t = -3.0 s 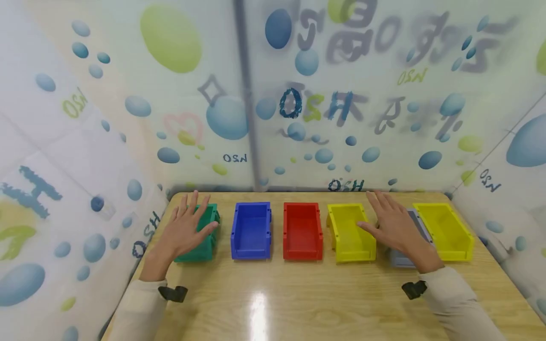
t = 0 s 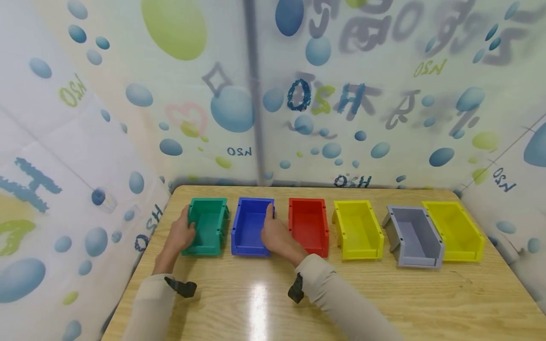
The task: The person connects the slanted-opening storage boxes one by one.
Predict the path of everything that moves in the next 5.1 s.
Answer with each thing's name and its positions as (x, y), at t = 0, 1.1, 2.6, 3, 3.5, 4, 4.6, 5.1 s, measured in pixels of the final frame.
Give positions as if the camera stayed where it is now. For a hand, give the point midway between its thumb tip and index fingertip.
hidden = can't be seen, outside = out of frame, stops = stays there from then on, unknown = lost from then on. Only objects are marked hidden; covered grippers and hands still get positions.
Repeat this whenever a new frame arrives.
blue storage box: (253, 227) (242, 219) stops
right hand: (263, 215) (254, 205) stops

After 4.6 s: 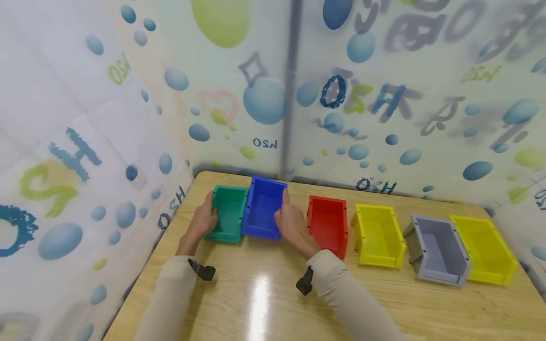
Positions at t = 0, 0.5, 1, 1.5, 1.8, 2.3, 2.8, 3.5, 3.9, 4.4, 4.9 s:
right hand: (278, 198) (275, 200) (275, 198) (277, 197) (275, 198) (276, 201) (241, 192) (237, 196) unknown

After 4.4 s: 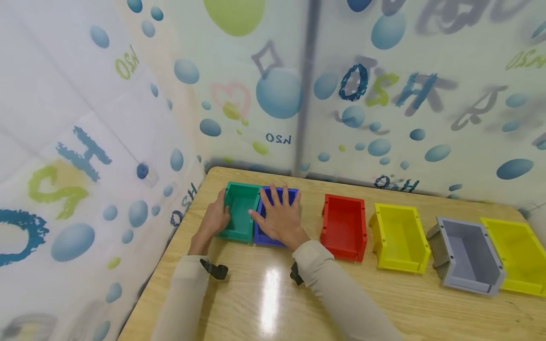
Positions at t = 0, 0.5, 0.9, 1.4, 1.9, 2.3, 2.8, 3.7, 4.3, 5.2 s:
red storage box: (344, 227) (344, 227) (344, 227) (344, 227) (344, 227) (344, 227) (342, 228) (322, 218) stops
right hand: (251, 199) (250, 199) (253, 201) (268, 203) (338, 197) (358, 208) (353, 212) (337, 199) (334, 197) (333, 197)

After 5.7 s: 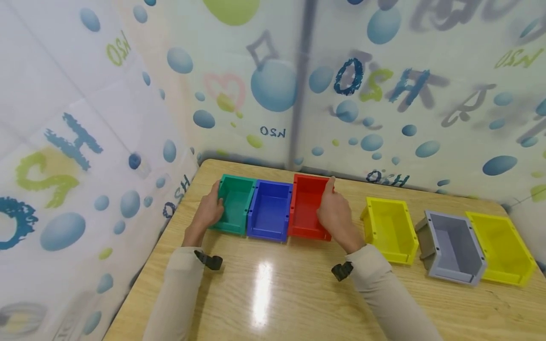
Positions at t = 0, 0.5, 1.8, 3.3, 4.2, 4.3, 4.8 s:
right hand: (323, 193) (322, 190) (286, 189) unknown

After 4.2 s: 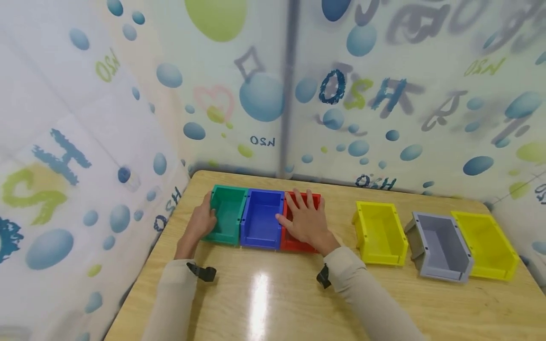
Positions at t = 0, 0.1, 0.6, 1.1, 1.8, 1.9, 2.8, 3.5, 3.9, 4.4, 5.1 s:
yellow storage box: (381, 233) (381, 233) (381, 233) (381, 233) (381, 233) (381, 233) (371, 231) (349, 219) stops

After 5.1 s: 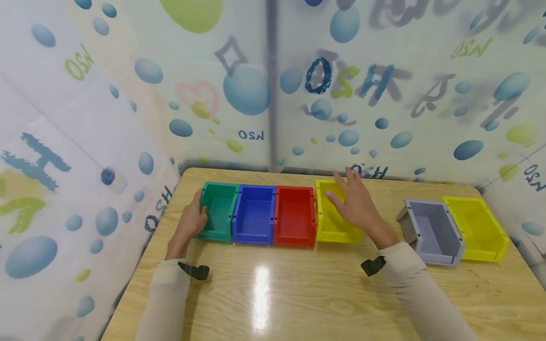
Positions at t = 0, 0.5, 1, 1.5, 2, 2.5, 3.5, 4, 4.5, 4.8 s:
right hand: (328, 182) (312, 192) unknown

